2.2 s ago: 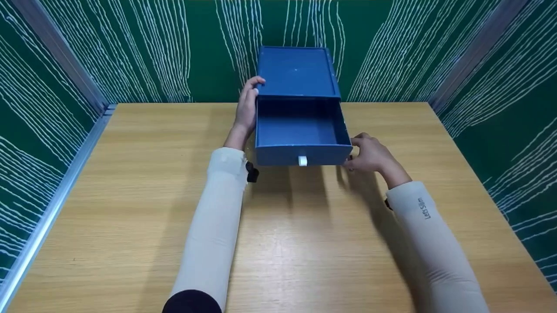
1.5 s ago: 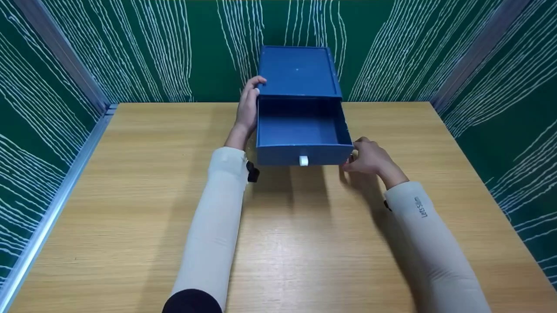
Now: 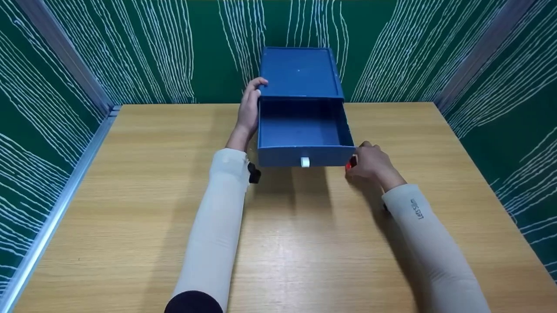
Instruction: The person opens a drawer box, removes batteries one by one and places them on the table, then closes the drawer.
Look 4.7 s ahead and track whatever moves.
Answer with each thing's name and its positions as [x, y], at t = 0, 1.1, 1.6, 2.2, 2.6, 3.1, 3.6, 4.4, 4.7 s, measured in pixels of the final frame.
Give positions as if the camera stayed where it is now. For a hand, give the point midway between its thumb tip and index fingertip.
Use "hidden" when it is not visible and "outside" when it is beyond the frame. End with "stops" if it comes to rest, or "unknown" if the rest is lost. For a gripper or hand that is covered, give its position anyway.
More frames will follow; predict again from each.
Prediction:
right hand: [359, 163] [365, 152] [367, 150] [369, 150] [374, 154] [364, 162] [349, 171] [333, 173] [329, 169]

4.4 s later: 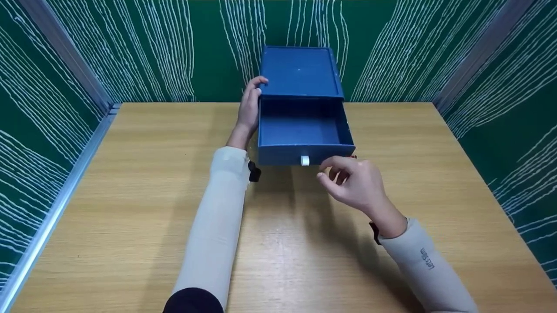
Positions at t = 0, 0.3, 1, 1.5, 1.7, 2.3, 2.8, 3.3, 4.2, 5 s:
blue drawer with white knob: [305, 150] [305, 150] [306, 149] [305, 146] [305, 144] [303, 132] [303, 123] [302, 113] [301, 106] [301, 107]
right hand: [333, 172] [329, 168] [321, 165] [319, 160] [319, 157] [316, 145] [315, 134] [313, 123] [313, 114] [309, 135]

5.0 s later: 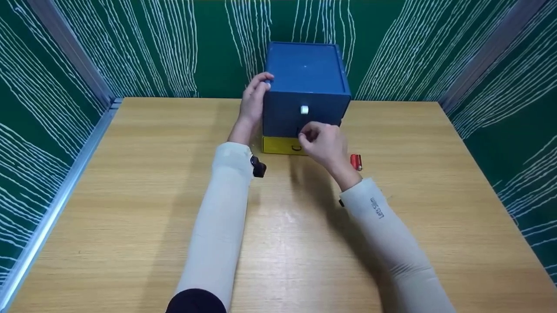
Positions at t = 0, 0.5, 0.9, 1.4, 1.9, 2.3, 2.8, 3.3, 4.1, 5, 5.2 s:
blue drawer with black loop handle: [297, 128] [298, 128] [299, 128] [299, 130] [300, 134] [301, 137] [301, 139] [302, 140] [302, 143] [302, 147] [302, 148]
right hand: [313, 133] [312, 137] [313, 138] [314, 142] [315, 146] [316, 150] [315, 154] [316, 156] [316, 162] [317, 167] [317, 168]

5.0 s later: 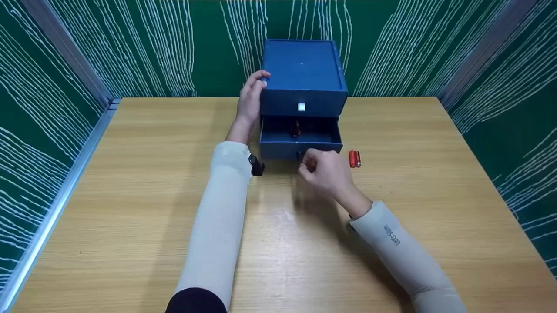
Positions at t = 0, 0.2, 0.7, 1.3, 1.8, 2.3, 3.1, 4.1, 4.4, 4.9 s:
blue drawer with black loop handle: [300, 144] [300, 145] [301, 147] [301, 150] [301, 153] [301, 155] [302, 158] [302, 162] stops
right hand: [315, 164] [316, 165] [315, 166] [314, 170] [315, 172] [315, 175] [317, 179] [317, 185] [317, 187] [320, 165]

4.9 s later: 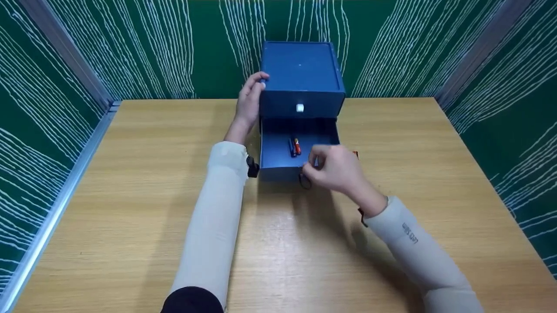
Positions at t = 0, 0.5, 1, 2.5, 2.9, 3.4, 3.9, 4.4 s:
right hand: [319, 164] [312, 146] [308, 144] [308, 146] [307, 144] [308, 145] [308, 144] [315, 140]

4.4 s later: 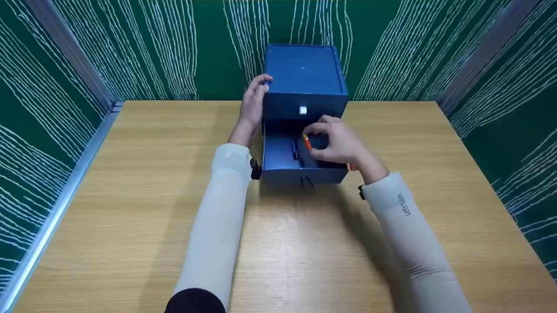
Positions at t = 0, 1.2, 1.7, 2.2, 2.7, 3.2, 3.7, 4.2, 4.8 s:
red battery with gold tip: [307, 143] [334, 140] [340, 141] [345, 145] [346, 150] [346, 154] [347, 157] stops
right hand: [318, 142] [345, 137] [351, 138] [357, 142] [356, 148] [355, 152] [356, 155] stops

